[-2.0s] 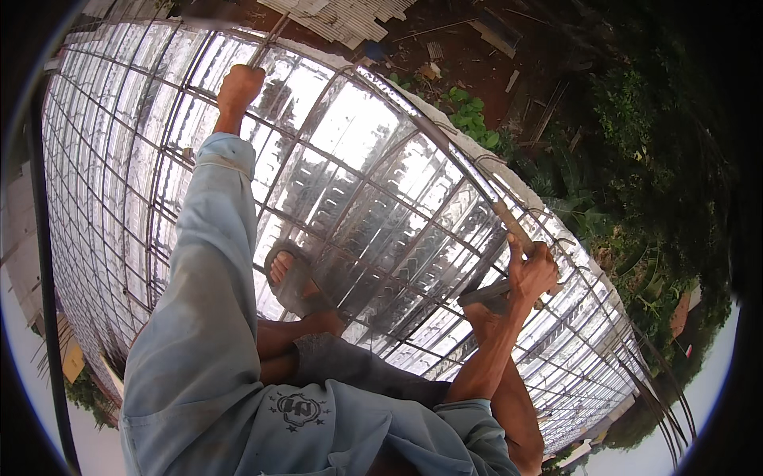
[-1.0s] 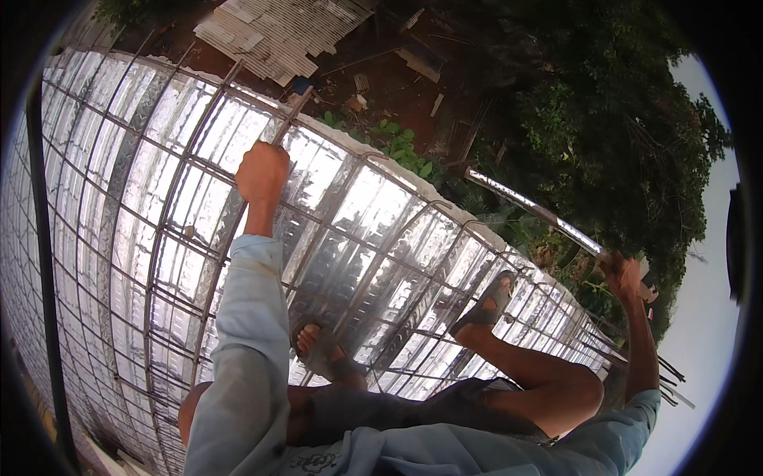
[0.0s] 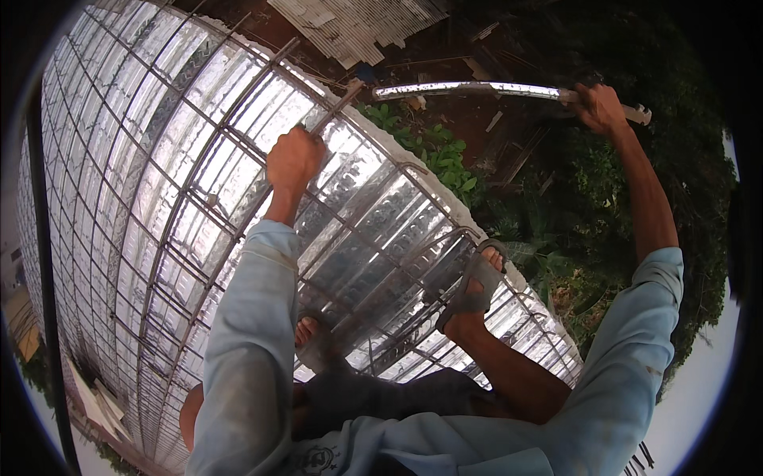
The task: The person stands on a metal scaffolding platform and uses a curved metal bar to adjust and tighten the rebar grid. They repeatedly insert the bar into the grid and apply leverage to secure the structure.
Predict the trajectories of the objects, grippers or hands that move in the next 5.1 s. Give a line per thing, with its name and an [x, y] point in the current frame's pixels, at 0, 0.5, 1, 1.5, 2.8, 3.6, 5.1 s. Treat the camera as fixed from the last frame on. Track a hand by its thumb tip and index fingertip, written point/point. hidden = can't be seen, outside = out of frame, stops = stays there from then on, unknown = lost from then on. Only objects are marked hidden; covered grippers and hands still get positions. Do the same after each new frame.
long shiny metal bending bar: [513, 89] [483, 72] [444, 57] [439, 57] [457, 66] [459, 68] [437, 53]
right hand: [576, 105]/[579, 93] [546, 79]/[548, 68] [502, 43]/[494, 29] [504, 42]/[493, 30] [533, 54]/[530, 44] [536, 50]/[532, 38] [499, 22]/[493, 10]

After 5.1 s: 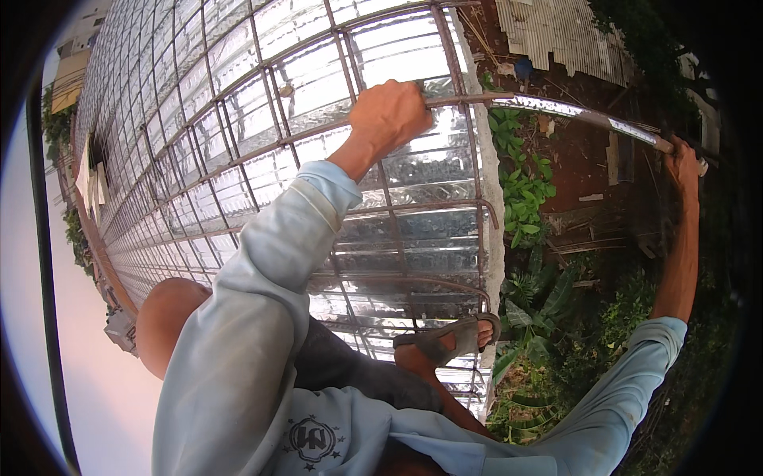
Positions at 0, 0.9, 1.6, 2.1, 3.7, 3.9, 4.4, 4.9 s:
long shiny metal bending bar: [598, 118] [598, 141] [599, 118] [599, 118] [595, 155] [584, 176] [579, 188] [584, 198]
right hand: [671, 149]/[674, 134] [666, 206]/[671, 197] [671, 148]/[674, 136] [678, 149]/[677, 135] [658, 215]/[664, 213] [635, 248]/[641, 252] [623, 265]/[633, 262] [623, 274]/[635, 275]

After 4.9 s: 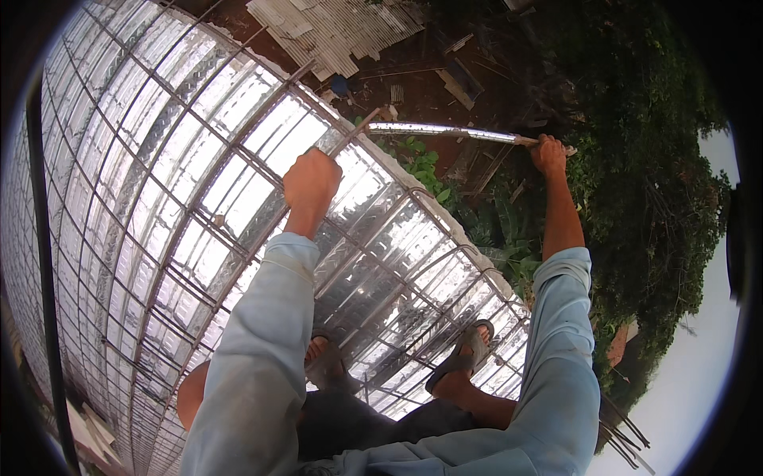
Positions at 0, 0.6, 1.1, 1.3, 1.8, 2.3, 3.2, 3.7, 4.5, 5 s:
long shiny metal bending bar: [465, 132] [444, 121] [454, 126] [461, 143] [451, 189] [396, 238] [535, 215] [566, 74] [490, 77] [464, 76]
left hand: [325, 166]/[319, 169] [318, 158]/[305, 158] [311, 154]/[297, 157] [313, 153]/[295, 157] [318, 151]/[298, 152] [314, 152]/[299, 149] [324, 160]/[319, 159] [331, 160]/[329, 159] [325, 166]/[317, 172] [327, 166]/[315, 174]
right hand: [532, 149]/[540, 142] [529, 147]/[537, 140] [538, 154]/[542, 151] [537, 178]/[541, 176] [514, 253]/[516, 256] [439, 318]/[443, 323] [566, 313]/[575, 320] [580, 167]/[599, 194] [553, 79]/[550, 68] [526, 61]/[517, 48]

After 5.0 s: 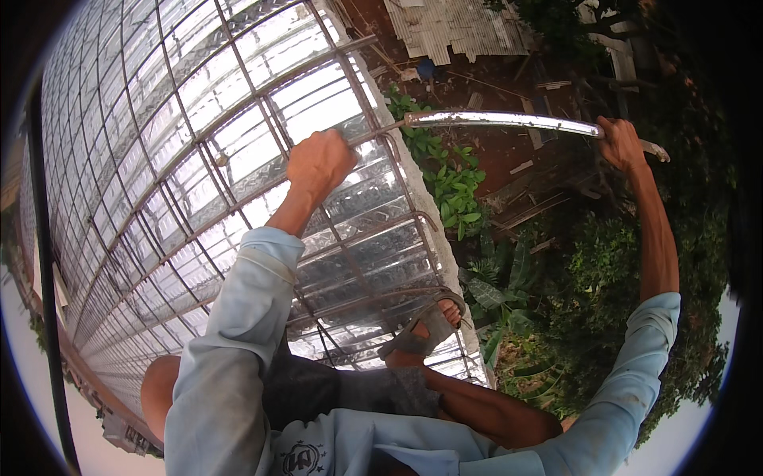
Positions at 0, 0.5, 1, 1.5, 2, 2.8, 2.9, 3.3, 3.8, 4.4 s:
long shiny metal bending bar: [533, 121] [518, 106] [511, 115] [511, 116] [515, 120] [521, 181] [520, 182] [512, 179] [520, 179] [513, 163]
left hand: [346, 152]/[333, 154] [345, 153]/[334, 156] [338, 155]/[334, 157] [336, 155]/[331, 157] [342, 151]/[331, 152] [342, 151]/[341, 152] [347, 152]/[343, 151] [344, 155]/[338, 156] [343, 151]/[341, 152] [335, 141]/[327, 135]
right hand: [603, 138]/[600, 121] [584, 110]/[581, 98] [576, 123]/[575, 114] [576, 125]/[575, 116] [571, 131]/[576, 125] [564, 218]/[571, 220] [565, 222]/[570, 221] [575, 222]/[581, 218] [576, 227]/[586, 219] [574, 228]/[587, 230]

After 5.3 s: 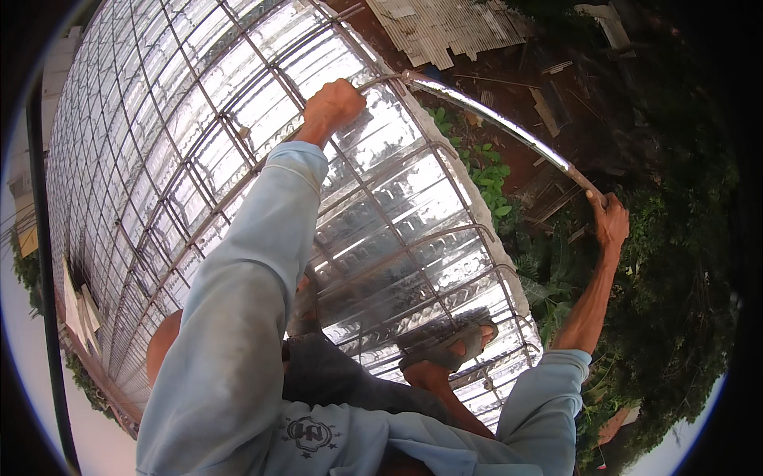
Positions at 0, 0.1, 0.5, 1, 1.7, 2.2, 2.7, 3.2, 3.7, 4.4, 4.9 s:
long shiny metal bending bar: [521, 136] [524, 138] [517, 174] [482, 210] [496, 224] [464, 214] [427, 214] [379, 212] [441, 203] [516, 210] [579, 176]
left hand: [354, 100]/[346, 100] [355, 99]/[349, 99] [360, 100]/[352, 100] [363, 98]/[355, 97] [367, 101]/[361, 101] [354, 95]/[343, 96] [348, 95]/[331, 98] [345, 96]/[323, 101] [349, 98]/[340, 99] [358, 103]/[342, 105] [375, 106]/[367, 110]
right hand: [589, 190]/[606, 205] [591, 195]/[606, 213] [567, 246]/[582, 268] [505, 293]/[519, 317] [501, 333]/[519, 335] [484, 336]/[485, 337] [444, 335]/[447, 338] [375, 336]/[380, 343] [455, 302]/[463, 305] [540, 318]/[549, 321] [637, 300]/[652, 311]

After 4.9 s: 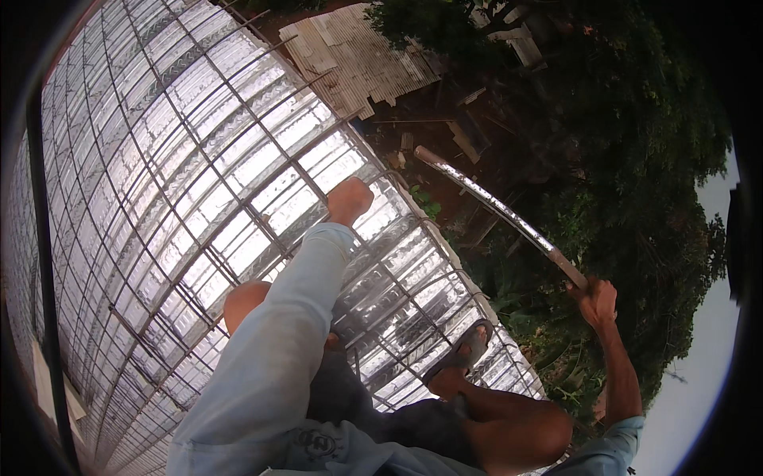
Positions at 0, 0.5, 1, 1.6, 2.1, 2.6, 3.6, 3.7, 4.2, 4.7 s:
long shiny metal bending bar: [519, 223] [479, 148] [461, 128] [442, 100] [420, 100] [433, 98] [441, 140] [435, 138] [438, 146] [441, 172]
left hand: [365, 191]/[356, 193] [372, 192]/[357, 192] [329, 138]/[307, 146] [329, 138]/[309, 152] [327, 141]/[308, 157] [328, 138]/[305, 155] [330, 135]/[308, 149] stops
right hand: [573, 286]/[586, 288] [547, 194]/[561, 191] [530, 159]/[541, 154] [509, 98]/[513, 89] [485, 84]/[487, 78] [496, 90]/[498, 86] [504, 169]/[513, 159] [497, 167]/[512, 158] [496, 181]/[517, 186] [492, 223]/[514, 231]

